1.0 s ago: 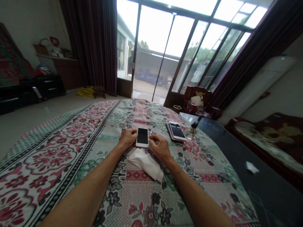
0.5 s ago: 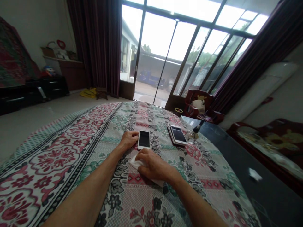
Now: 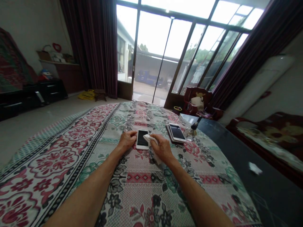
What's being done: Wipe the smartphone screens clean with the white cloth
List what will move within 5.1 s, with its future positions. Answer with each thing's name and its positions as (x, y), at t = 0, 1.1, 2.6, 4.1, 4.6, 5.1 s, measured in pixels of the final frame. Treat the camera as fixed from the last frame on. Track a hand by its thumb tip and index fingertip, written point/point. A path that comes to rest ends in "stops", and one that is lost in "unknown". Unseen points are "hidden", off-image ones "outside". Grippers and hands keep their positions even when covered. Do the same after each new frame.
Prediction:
white cloth: (151, 140) (141, 131) (142, 139) (139, 145) (138, 141) (138, 137)
left hand: (136, 136)/(140, 134) (137, 137)/(140, 140) (136, 150)/(139, 138) stops
right hand: (151, 141)/(148, 137) (144, 133)/(142, 134) (146, 141)/(141, 141) (139, 146)/(139, 147) (141, 129)/(141, 131) (141, 140)/(138, 140)

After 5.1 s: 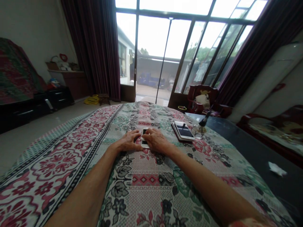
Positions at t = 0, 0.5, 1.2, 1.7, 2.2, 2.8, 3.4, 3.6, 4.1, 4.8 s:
white cloth: (143, 137) (146, 145) (147, 144) (147, 146) (150, 139) (148, 130) (145, 144) (146, 140) (145, 142) (144, 145)
right hand: (146, 140)/(143, 140) (150, 144)/(146, 145) (151, 143)/(148, 146) (151, 146)/(148, 148) (152, 140)/(151, 143) (150, 130)/(149, 133) (149, 147)/(148, 149) (149, 141)/(148, 145) (146, 129)/(146, 132) (146, 147)/(145, 149)

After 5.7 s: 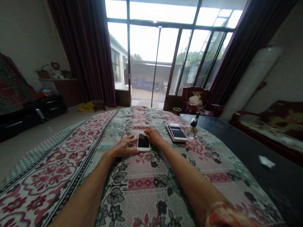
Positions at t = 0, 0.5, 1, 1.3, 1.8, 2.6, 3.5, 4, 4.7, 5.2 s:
white cloth: (144, 133) (144, 138) (143, 151) (142, 145) (141, 134) hidden (139, 136) (139, 137) (139, 139) (141, 147)
right hand: (146, 133)/(144, 135) (147, 139)/(146, 142) (146, 152)/(145, 155) (145, 146)/(143, 148) (144, 134)/(143, 137) (140, 145)/(140, 148) (142, 136)/(140, 138) (142, 132)/(141, 135) (142, 140)/(141, 143) (143, 145)/(140, 147)

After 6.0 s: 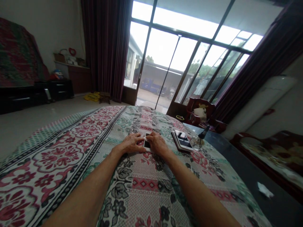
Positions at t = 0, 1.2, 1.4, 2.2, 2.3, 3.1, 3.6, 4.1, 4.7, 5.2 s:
white cloth: hidden (153, 135) (156, 137) (151, 142) (147, 145) hidden hidden hidden hidden hidden
left hand: (145, 151)/(145, 142) (143, 148)/(145, 141) (142, 142)/(145, 141) (143, 147)/(142, 141) stops
right hand: (148, 139)/(146, 141) (155, 135)/(153, 138) (158, 138)/(156, 140) (153, 143)/(152, 146) (149, 145)/(149, 148) (150, 145)/(149, 146) (150, 146)/(149, 147) (148, 145)/(148, 147) (153, 144)/(152, 145) (152, 142)/(151, 143)

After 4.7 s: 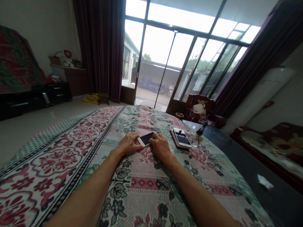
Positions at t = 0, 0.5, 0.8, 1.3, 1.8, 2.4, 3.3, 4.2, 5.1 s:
white smartphone: (146, 139) (146, 139) (146, 139) (147, 137) (147, 139) (145, 144) (151, 143) (147, 143) (145, 143)
white cloth: hidden hidden hidden hidden (148, 142) (152, 139) (158, 136) (141, 142) hidden
right hand: (151, 143)/(150, 144) (150, 141)/(149, 142) (152, 142)/(149, 139) (154, 141)/(149, 139) (151, 141)/(148, 143) (149, 142)/(145, 144) (161, 138)/(157, 138) (146, 145)/(140, 145) (152, 148)/(145, 151)

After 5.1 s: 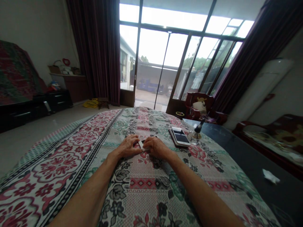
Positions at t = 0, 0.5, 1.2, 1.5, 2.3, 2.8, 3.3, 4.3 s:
white smartphone: (143, 144) (145, 144) (145, 143) (150, 143) (149, 143) (144, 144) (147, 144) (148, 144)

